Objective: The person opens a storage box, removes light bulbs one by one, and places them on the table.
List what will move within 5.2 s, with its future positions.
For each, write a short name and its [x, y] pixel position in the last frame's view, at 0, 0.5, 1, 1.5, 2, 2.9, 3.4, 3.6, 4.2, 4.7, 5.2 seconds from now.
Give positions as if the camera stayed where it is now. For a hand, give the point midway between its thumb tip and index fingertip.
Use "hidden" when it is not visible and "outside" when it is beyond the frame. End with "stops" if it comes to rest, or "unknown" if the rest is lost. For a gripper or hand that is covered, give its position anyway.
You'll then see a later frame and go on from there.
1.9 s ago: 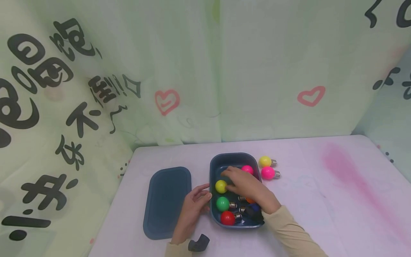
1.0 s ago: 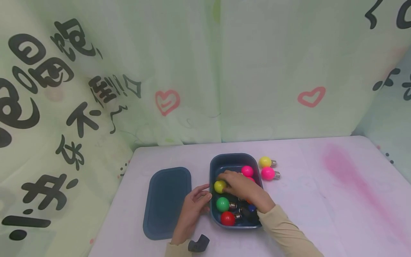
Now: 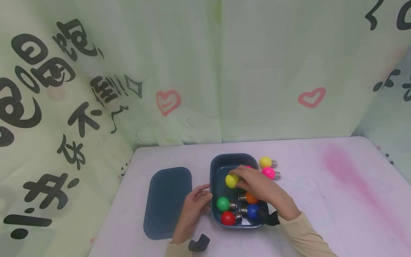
yellow light bulb: [232, 181] [244, 178] [258, 175] [267, 177] [271, 180] [273, 186] stops
right hand: [238, 181] [249, 180] [263, 177] [271, 177] [275, 181] [276, 186] [276, 186] [276, 185] [272, 182] [259, 183] [249, 189]

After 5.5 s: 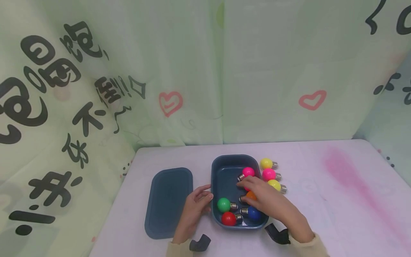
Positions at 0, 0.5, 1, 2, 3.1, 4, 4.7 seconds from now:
green light bulb: [225, 205] [225, 205] [225, 205] [224, 204] [237, 194] [259, 188] [274, 189]
right hand: [244, 192] [238, 197] [234, 201] [229, 202] [242, 194] [263, 189] [278, 191]

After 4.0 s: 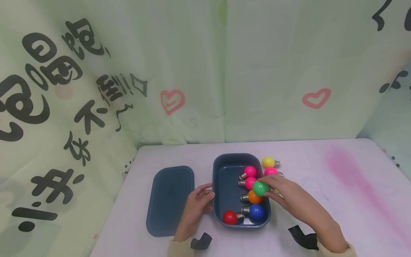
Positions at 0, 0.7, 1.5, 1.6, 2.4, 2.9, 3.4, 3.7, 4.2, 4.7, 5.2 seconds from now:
green light bulb: [261, 188] [276, 189] [279, 196] stops
right hand: [265, 189] [280, 190] [282, 198] [282, 198] [284, 199] [282, 198] [273, 196] [266, 197] [258, 201] [246, 205] [239, 210]

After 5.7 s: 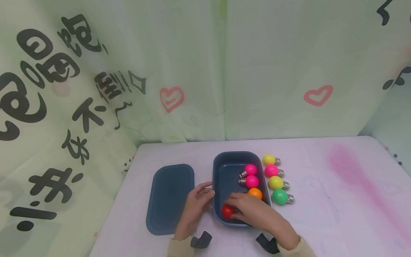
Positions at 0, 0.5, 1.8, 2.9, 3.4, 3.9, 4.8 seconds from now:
red light bulb: [229, 211] [227, 210] [259, 200] [282, 205] [283, 209] stops
right hand: [233, 211] [232, 211] [263, 203] [284, 210] [285, 212] stops

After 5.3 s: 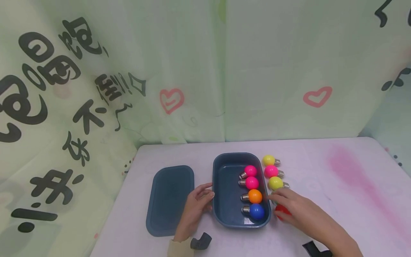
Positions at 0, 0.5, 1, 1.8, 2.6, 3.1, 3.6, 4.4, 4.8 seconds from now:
blue light bulb: [256, 212] [256, 212] [254, 211] [251, 212] [252, 210] [257, 204] [264, 198] [278, 186] [285, 177]
right hand: [274, 208] [261, 209] [254, 211] [252, 214] [252, 214] [256, 205] [266, 199] [277, 188] [284, 180]

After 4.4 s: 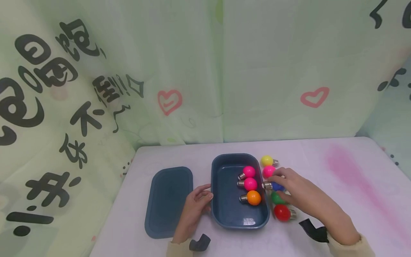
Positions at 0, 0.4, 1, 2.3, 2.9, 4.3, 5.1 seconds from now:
blue light bulb: [277, 186] [283, 177] [289, 167] stops
right hand: [276, 188] [283, 180] [288, 169] [288, 170] [289, 169] [261, 186] [252, 197]

